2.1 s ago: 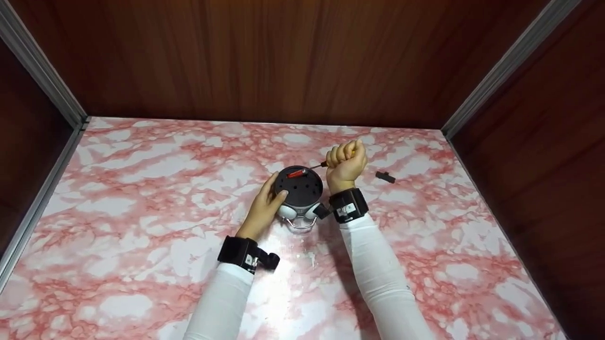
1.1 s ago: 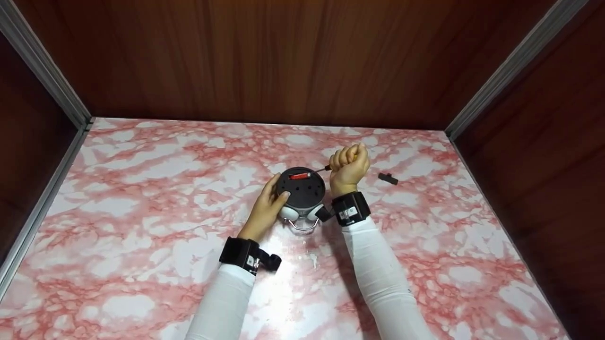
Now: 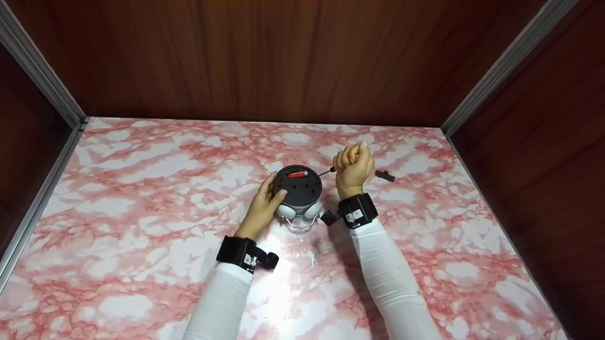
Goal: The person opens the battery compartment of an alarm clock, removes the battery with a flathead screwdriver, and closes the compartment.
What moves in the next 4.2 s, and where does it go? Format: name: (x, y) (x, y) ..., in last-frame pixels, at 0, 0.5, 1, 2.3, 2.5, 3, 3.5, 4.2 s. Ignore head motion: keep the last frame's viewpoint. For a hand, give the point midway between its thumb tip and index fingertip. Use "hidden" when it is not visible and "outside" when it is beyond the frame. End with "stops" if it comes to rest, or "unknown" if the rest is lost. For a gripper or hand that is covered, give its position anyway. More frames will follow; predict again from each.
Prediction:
yellow-handled flathead screwdriver: (337, 168) (345, 169) hidden (353, 162) (352, 163) (355, 164) (356, 161) (361, 163)
right hand: (364, 150) (360, 152) (358, 154) (351, 162) stops

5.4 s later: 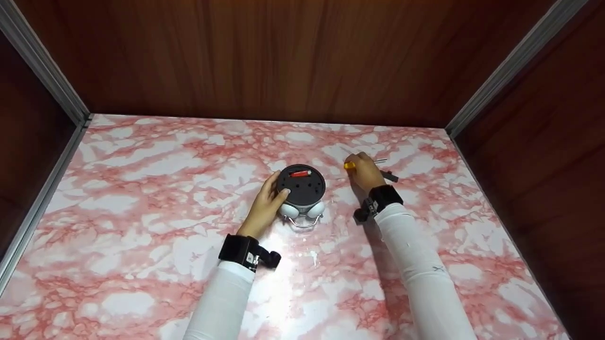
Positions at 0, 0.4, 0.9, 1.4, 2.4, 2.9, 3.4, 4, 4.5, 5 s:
right hand: (352, 163) (352, 164) (352, 163) (353, 160) (318, 172) (308, 184) (308, 184) (310, 185) stops

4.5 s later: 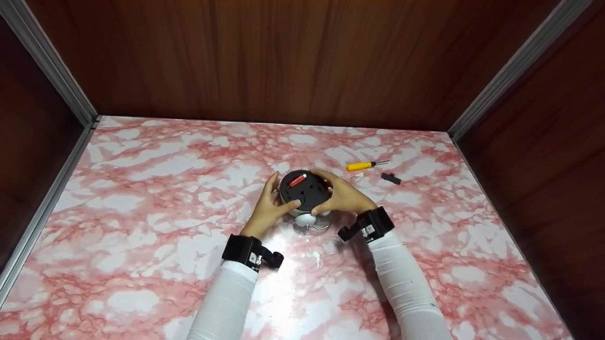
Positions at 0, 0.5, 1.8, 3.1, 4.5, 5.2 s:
right hand: (315, 188) (317, 190) (316, 185) (295, 184) (298, 188) (306, 181)

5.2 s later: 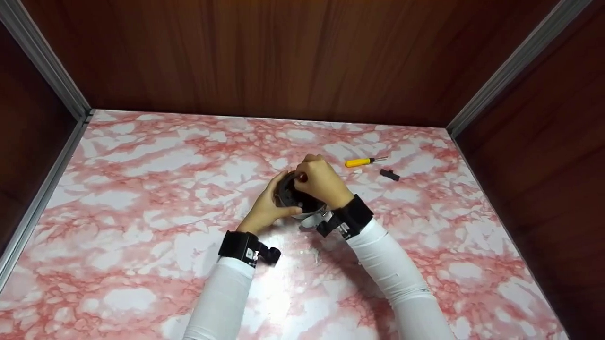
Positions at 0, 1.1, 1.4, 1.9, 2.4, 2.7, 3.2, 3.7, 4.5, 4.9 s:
red battery: (302, 177) (337, 161) (341, 161) (340, 157) (337, 157) (336, 157) hidden hidden hidden hidden
right hand: (304, 178) (337, 160) (341, 160) stops

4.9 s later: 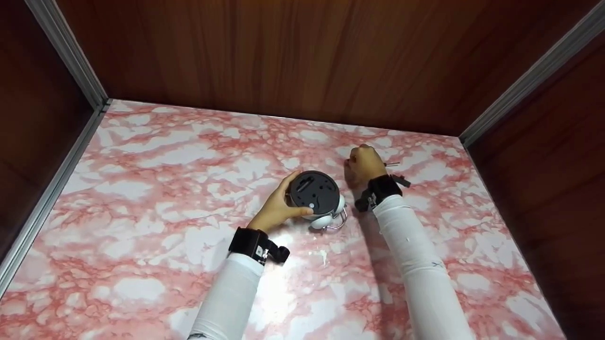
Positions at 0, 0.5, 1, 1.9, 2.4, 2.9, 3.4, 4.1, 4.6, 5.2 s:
left hand: (310, 187) (310, 187) (310, 187) (311, 186) (307, 182) stops
right hand: (354, 158) (354, 155) (341, 169) (339, 195) (335, 195) (329, 199) (327, 205) (329, 200) (356, 189) (393, 173)

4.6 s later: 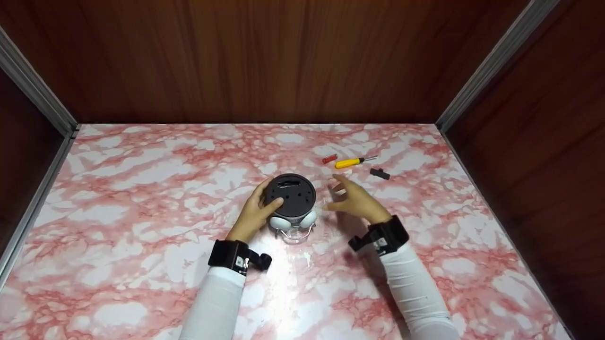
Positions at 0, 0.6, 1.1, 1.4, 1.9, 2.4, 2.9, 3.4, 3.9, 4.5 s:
small black battery cover: (380, 174) (380, 174) (376, 172) (376, 173) (377, 174) (377, 174) (376, 174) (370, 172) (358, 169) (340, 171)
right hand: (333, 188) (370, 167) (378, 168) (376, 171) (378, 170) (379, 169) (380, 168) (371, 167) (360, 164) (343, 163)

